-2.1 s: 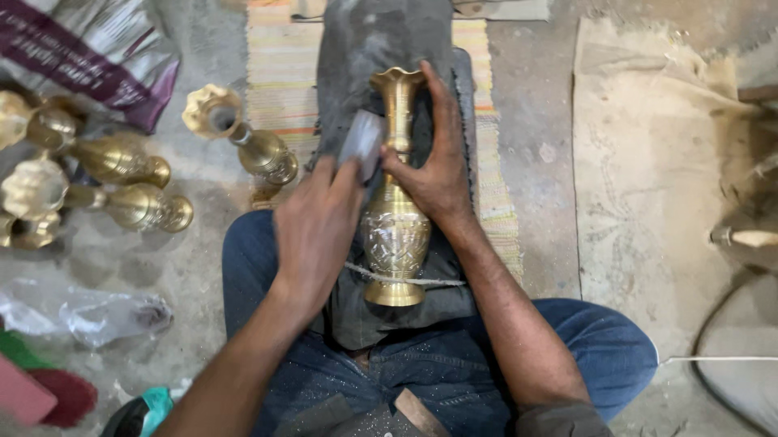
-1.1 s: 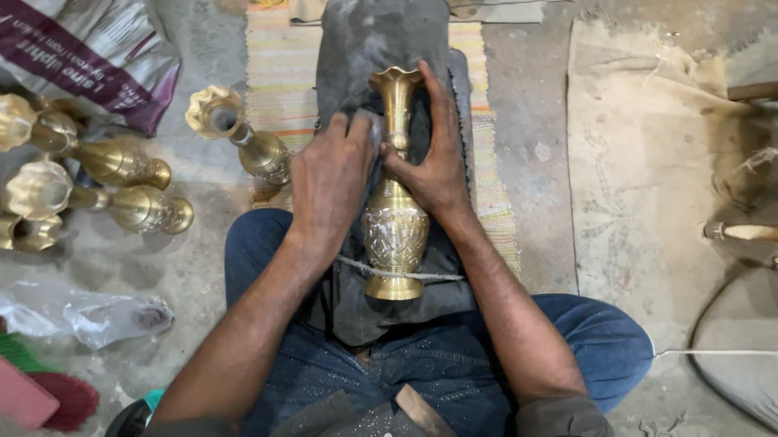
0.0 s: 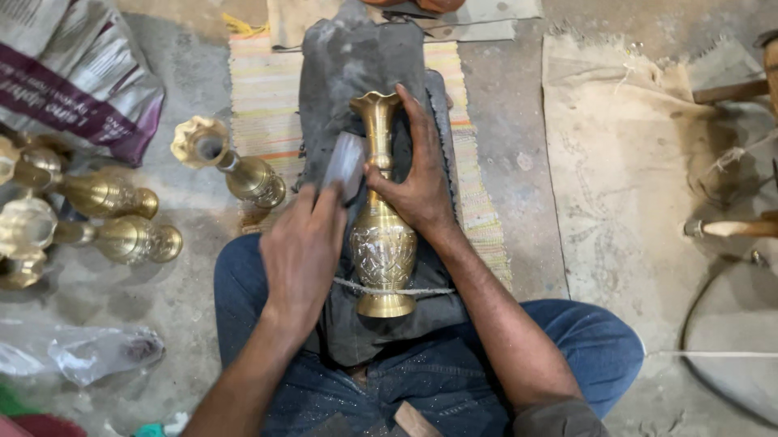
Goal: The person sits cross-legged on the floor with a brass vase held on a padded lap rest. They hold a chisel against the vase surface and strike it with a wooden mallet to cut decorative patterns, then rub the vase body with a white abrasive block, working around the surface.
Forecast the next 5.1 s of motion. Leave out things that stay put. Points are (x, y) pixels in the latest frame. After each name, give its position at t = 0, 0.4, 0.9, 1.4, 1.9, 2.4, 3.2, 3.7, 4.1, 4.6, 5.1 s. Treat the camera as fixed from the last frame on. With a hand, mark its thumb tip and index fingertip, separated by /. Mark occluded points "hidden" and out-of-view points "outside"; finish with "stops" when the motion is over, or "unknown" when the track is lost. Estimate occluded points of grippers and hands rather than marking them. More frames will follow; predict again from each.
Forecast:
left hand: (340, 204)/(334, 184) (341, 201)/(333, 180) (346, 193)/(336, 171) (345, 180)/(334, 165) (346, 180)/(334, 163) (341, 188)/(333, 168) (342, 186)/(334, 165) (339, 196)/(330, 175) (345, 203)/(336, 181) (353, 182)/(338, 169) (351, 178)/(338, 180)
right hand: (367, 168)/(405, 88) (367, 168)/(405, 89) (366, 169)/(401, 88) (365, 169)/(400, 86) (367, 169)/(403, 88) (366, 170)/(403, 88) (362, 167)/(399, 83) (362, 166)/(398, 80) (362, 166)/(403, 81) (360, 168)/(395, 78) (331, 175)/(379, 63)

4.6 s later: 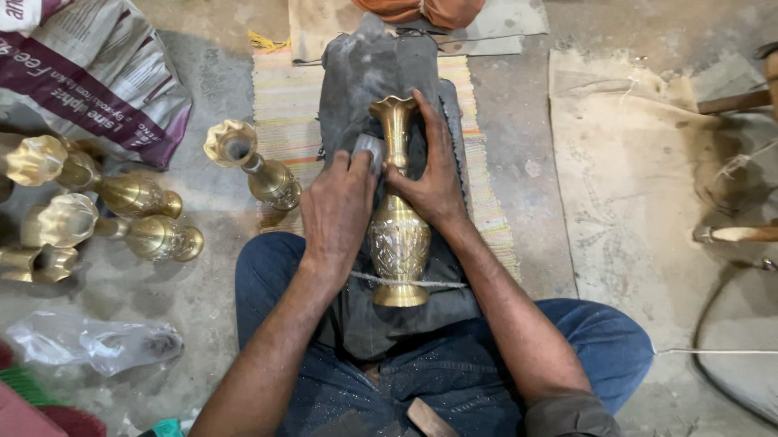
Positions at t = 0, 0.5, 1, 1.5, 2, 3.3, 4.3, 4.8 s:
right hand: (381, 164)/(415, 82) (357, 167)/(404, 65) (360, 164)/(411, 65) (375, 143)/(417, 63) (378, 152)/(414, 79) (382, 155)/(420, 86) (385, 156)/(423, 88) (386, 161)/(423, 95)

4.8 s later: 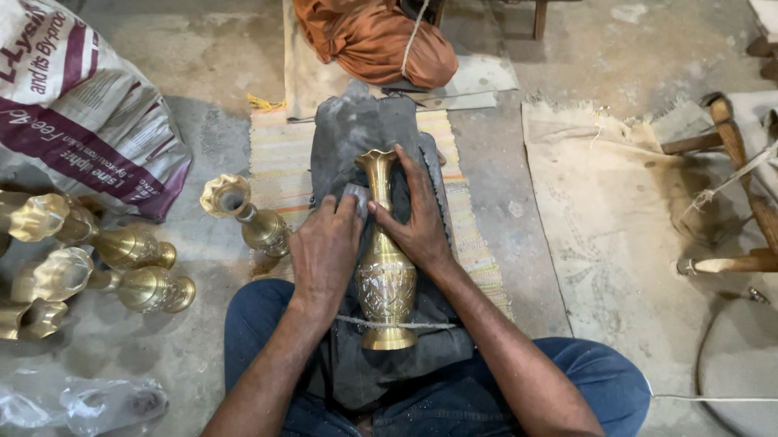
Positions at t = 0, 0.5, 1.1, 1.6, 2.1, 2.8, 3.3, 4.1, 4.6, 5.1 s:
left hand: (357, 223)/(346, 210) (354, 234)/(345, 222) (355, 233)/(345, 217) (356, 221)/(343, 208) (357, 221)/(345, 208) (352, 238)/(344, 224) (356, 224)/(344, 221) (340, 225)/(335, 216) (340, 222)/(343, 204) (348, 224)/(345, 211)

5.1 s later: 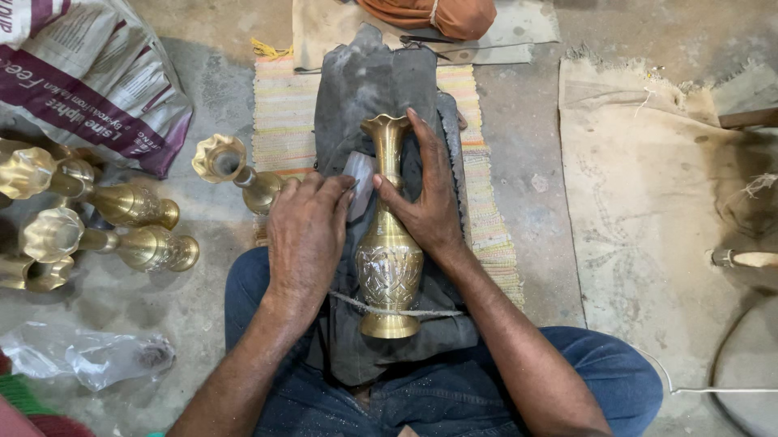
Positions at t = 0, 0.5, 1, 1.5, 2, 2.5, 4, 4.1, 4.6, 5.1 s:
left hand: (350, 199)/(347, 183) (343, 213)/(349, 183) (342, 218)/(346, 190) (347, 205)/(348, 188) (345, 207)/(346, 186) (341, 208)/(341, 183) (347, 186)/(346, 163) (343, 204)/(344, 184) (338, 225)/(340, 202) (340, 226)/(341, 204)
right hand: (375, 180)/(413, 113) (375, 179)/(413, 111) (376, 179)/(416, 112) (375, 182)/(412, 114) (388, 171)/(411, 117) (393, 163)/(412, 114) stops

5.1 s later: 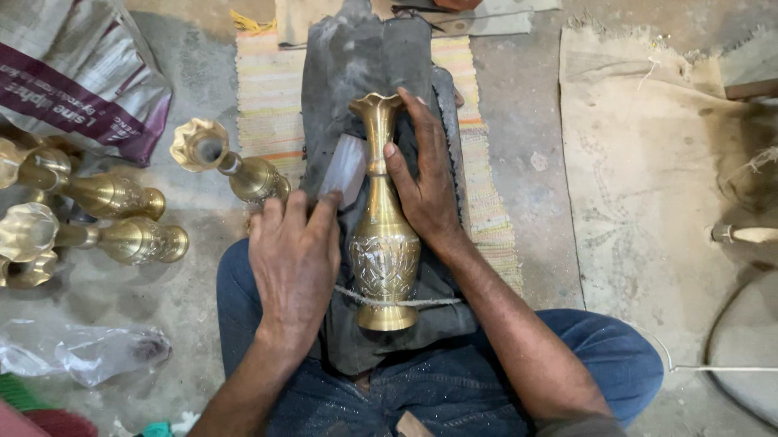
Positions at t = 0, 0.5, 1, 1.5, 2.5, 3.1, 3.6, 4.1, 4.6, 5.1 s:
left hand: (331, 213)/(331, 191) (330, 209)/(330, 185) (336, 187)/(332, 164) (332, 168)/(331, 147) (331, 174)/(331, 149) (319, 209)/(317, 185) (321, 216)/(319, 192) (321, 209)/(319, 185) (329, 187)/(327, 169) (331, 177)/(329, 159)

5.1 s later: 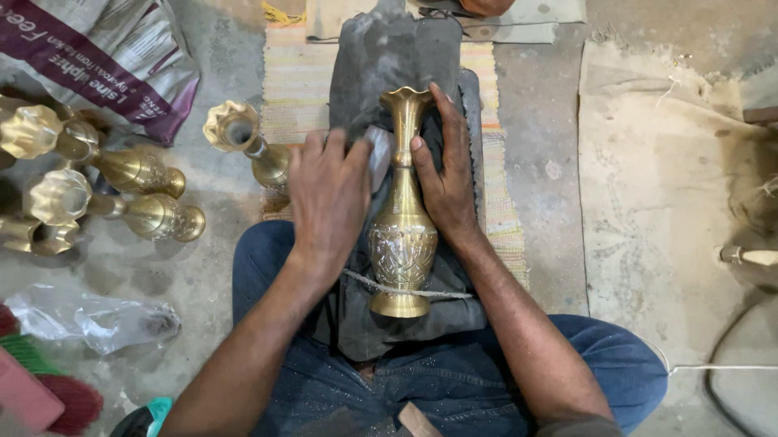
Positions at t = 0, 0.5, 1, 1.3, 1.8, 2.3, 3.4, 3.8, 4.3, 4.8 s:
left hand: (359, 167)/(359, 149) (365, 157)/(363, 145) (366, 158)/(364, 141) (357, 191)/(357, 169) (364, 166)/(360, 150) (362, 159)/(362, 144) (355, 196)/(352, 174) (359, 188)/(358, 165) (377, 160)/(377, 138) (366, 188)/(376, 172)
right hand: (413, 137)/(434, 87) (414, 139)/(435, 87) (413, 137)/(437, 85) (414, 140)/(438, 88) (412, 137)/(434, 84) (412, 137)/(434, 85) (416, 139)/(438, 86) (413, 134)/(437, 80) (417, 131)/(450, 68) (400, 177)/(393, 151)

